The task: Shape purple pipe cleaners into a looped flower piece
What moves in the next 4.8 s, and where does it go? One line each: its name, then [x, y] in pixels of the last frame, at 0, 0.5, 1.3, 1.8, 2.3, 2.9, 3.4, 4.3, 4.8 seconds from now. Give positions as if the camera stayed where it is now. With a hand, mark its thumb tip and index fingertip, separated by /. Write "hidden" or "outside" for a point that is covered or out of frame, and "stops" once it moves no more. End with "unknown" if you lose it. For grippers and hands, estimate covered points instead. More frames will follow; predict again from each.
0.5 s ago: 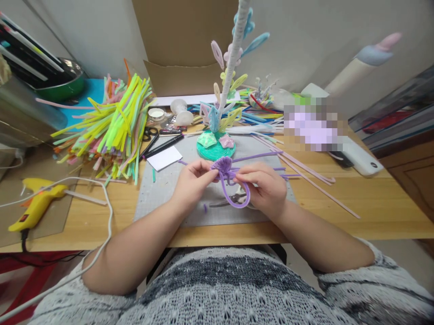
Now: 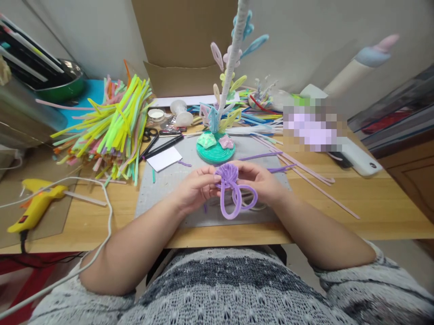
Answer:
purple looped pipe cleaner flower piece: [228, 177] [230, 181] [209, 168] [226, 172] [230, 178] [226, 174] [226, 179] [228, 181] [228, 183]
left hand: [223, 177]/[217, 178] [226, 181]/[219, 181] [201, 168]/[202, 164] [220, 175]/[217, 174] [223, 177]/[217, 179] [220, 177]/[222, 173] [231, 187]/[229, 176] [230, 180]/[226, 176] [233, 188]/[232, 191]
right hand: [235, 181]/[228, 171] [234, 193]/[232, 187] [254, 168]/[253, 171] [243, 181]/[232, 176] [232, 185]/[229, 184] [235, 182]/[234, 178] [232, 180]/[235, 178] [230, 176]/[233, 173] [234, 177]/[234, 174]

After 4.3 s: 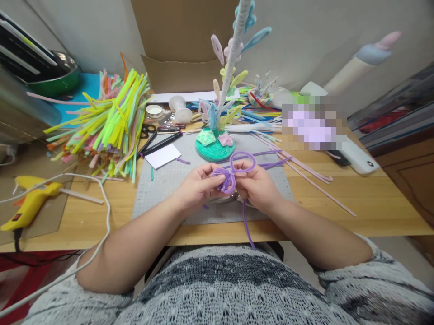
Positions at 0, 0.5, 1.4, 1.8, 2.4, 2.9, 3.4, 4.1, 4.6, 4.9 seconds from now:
purple looped pipe cleaner flower piece: [227, 179] [228, 181] [228, 174] [224, 178] [224, 180] [223, 176] [217, 172] stops
left hand: [229, 178]/[225, 174] [232, 186]/[231, 189] [226, 175]/[220, 171] [230, 176]/[224, 178] [229, 176]/[223, 180] [229, 176]/[219, 177] [222, 168]/[215, 171] [224, 171]/[222, 175] stops
right hand: [230, 174]/[232, 170] [234, 175]/[234, 172] [237, 172]/[237, 172] [233, 171]/[232, 172] [228, 174]/[230, 175] [226, 176]/[224, 177] [222, 187]/[217, 178] [230, 183]/[221, 182] [228, 186]/[221, 188] [231, 181]/[227, 181]

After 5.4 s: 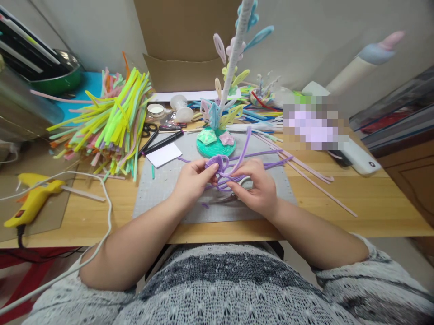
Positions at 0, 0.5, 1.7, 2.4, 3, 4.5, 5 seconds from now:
purple looped pipe cleaner flower piece: [219, 168] [221, 169] [222, 170] [224, 172] [228, 175] stops
left hand: [222, 166]/[221, 171] [225, 170]/[226, 173] [228, 174]/[225, 175] [230, 176]/[226, 174] [234, 180]/[232, 179] stops
right hand: [230, 184]/[232, 179] [227, 184]/[227, 184] [230, 184]/[229, 184] [229, 187]/[229, 189] [233, 173]/[232, 175] [233, 171]/[235, 171] [235, 167]/[237, 162]

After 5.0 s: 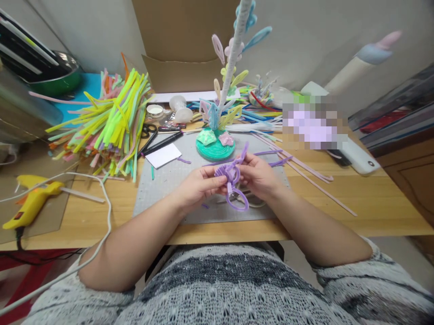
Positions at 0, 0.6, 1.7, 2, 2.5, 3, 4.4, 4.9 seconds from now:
left hand: [230, 180]/[232, 177] [227, 174]/[227, 170] [228, 173]/[221, 176] [231, 175]/[223, 177] [230, 175]/[222, 176] [231, 176]/[222, 177] [227, 178]/[228, 172] [228, 180]/[232, 177]
right hand: [234, 167]/[236, 162] [230, 175]/[228, 172] [231, 175]/[230, 176] [228, 179]/[225, 176] [228, 179]/[226, 177] [224, 181]/[229, 178] [235, 177]/[230, 174] [238, 181]/[244, 184]

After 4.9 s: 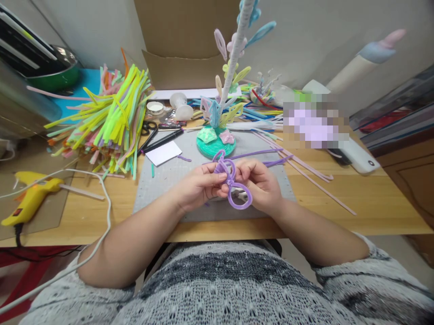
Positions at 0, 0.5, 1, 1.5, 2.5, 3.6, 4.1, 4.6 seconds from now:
purple looped pipe cleaner flower piece: [226, 171] [227, 173] [222, 167] [222, 167] [219, 170] [208, 162] [225, 176] [223, 178]
left hand: [229, 177]/[233, 175] [230, 179]/[235, 178] [224, 173]/[224, 172] [227, 173]/[229, 171] [227, 175]/[224, 173] [218, 163]/[214, 163] [233, 181]/[227, 178] [230, 182]/[226, 181]
right hand: [239, 179]/[245, 181] [238, 180]/[244, 178] [233, 185]/[231, 180] [231, 178]/[227, 173] [230, 176]/[231, 173] unknown

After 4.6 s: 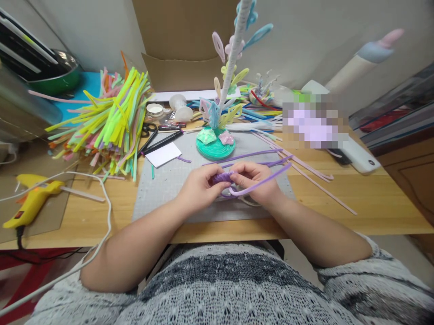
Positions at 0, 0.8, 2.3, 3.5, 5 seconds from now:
purple looped pipe cleaner flower piece: [223, 179] [226, 179] [221, 171] stops
left hand: [230, 183]/[225, 182] [230, 177]/[223, 177] [228, 173]/[226, 179] [227, 173]/[222, 180] [229, 178]/[226, 183]
right hand: [230, 175]/[231, 176] [230, 174]/[232, 174] [230, 185]/[225, 183] [234, 174]/[237, 173] [229, 174]/[228, 173]

